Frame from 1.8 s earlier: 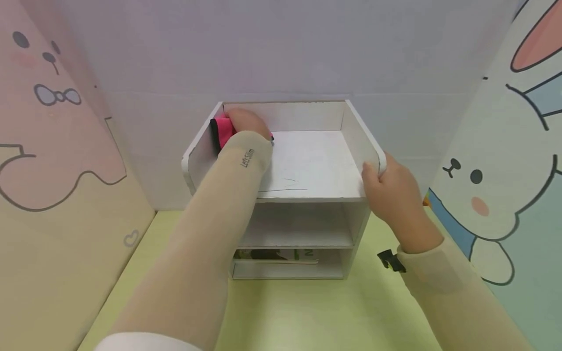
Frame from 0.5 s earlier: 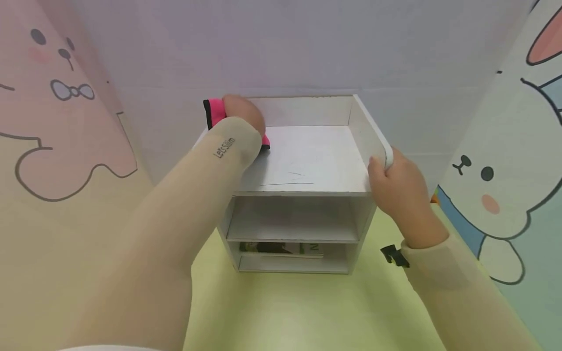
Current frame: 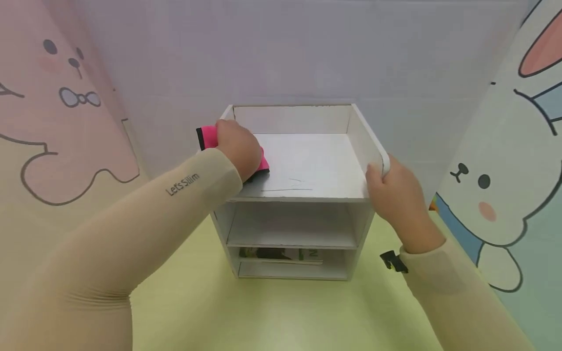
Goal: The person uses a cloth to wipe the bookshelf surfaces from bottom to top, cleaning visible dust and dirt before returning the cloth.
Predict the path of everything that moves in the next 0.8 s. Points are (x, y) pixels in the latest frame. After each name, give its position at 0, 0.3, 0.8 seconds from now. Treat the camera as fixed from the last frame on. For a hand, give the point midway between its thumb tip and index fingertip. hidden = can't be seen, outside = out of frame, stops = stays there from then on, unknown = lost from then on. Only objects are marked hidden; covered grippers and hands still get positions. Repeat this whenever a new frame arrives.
pink and black cloth: (209, 138) (229, 162) hidden
left hand: (236, 162) (226, 177) unknown

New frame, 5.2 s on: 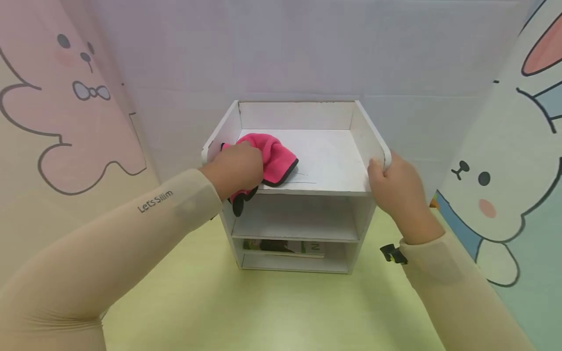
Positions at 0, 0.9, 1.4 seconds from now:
pink and black cloth: (267, 161) (302, 135) (339, 115)
left hand: (249, 178) (288, 132) (326, 123)

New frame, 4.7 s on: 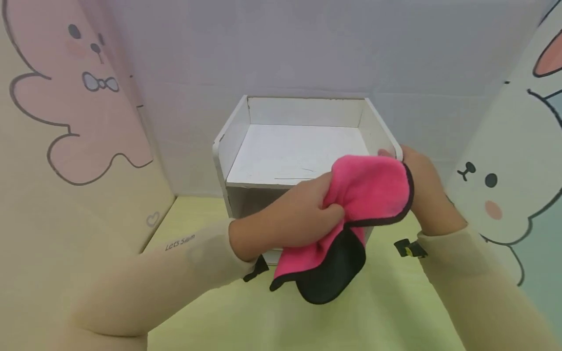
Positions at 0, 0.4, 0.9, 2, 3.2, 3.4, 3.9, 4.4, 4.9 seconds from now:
pink and black cloth: (347, 216) (320, 222) (251, 199) (294, 191) (370, 194) (376, 196) (371, 209) (317, 222) (289, 215)
left hand: (338, 208) (302, 222) (233, 200) (280, 194) (367, 200) (375, 202) (360, 208) (300, 209) (274, 203)

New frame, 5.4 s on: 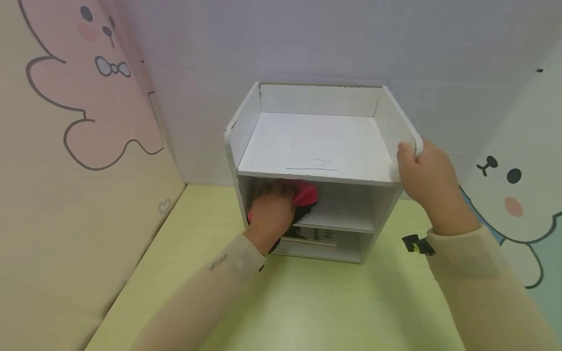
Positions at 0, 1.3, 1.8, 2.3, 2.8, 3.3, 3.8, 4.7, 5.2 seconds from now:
pink and black cloth: (299, 200) (258, 195) (260, 195) (282, 216) (279, 208) (279, 204) (309, 206) (373, 213) (380, 221)
left hand: (289, 196) (256, 213) (257, 212) (263, 190) (250, 178) (253, 176) (285, 174) (350, 178) (372, 183)

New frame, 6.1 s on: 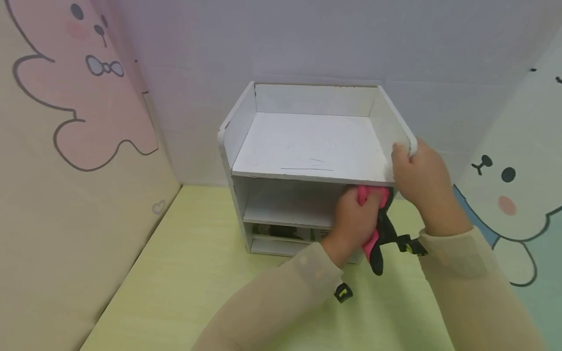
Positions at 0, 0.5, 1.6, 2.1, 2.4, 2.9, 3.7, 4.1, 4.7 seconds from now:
pink and black cloth: (377, 222) (373, 225) (362, 203) (342, 199) (325, 197) (304, 197) (270, 188) (266, 189) (260, 195)
left hand: (373, 198) (377, 190) (364, 222) (342, 216) (325, 213) (300, 205) (269, 196) (262, 204) (258, 219)

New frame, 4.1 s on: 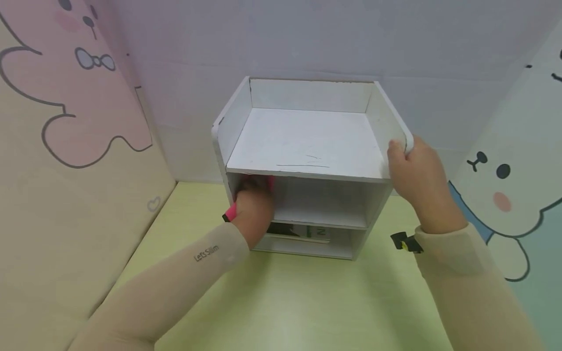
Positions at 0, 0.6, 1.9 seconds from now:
pink and black cloth: (262, 186) (256, 192) (243, 217)
left hand: (257, 201) (253, 216) (239, 227)

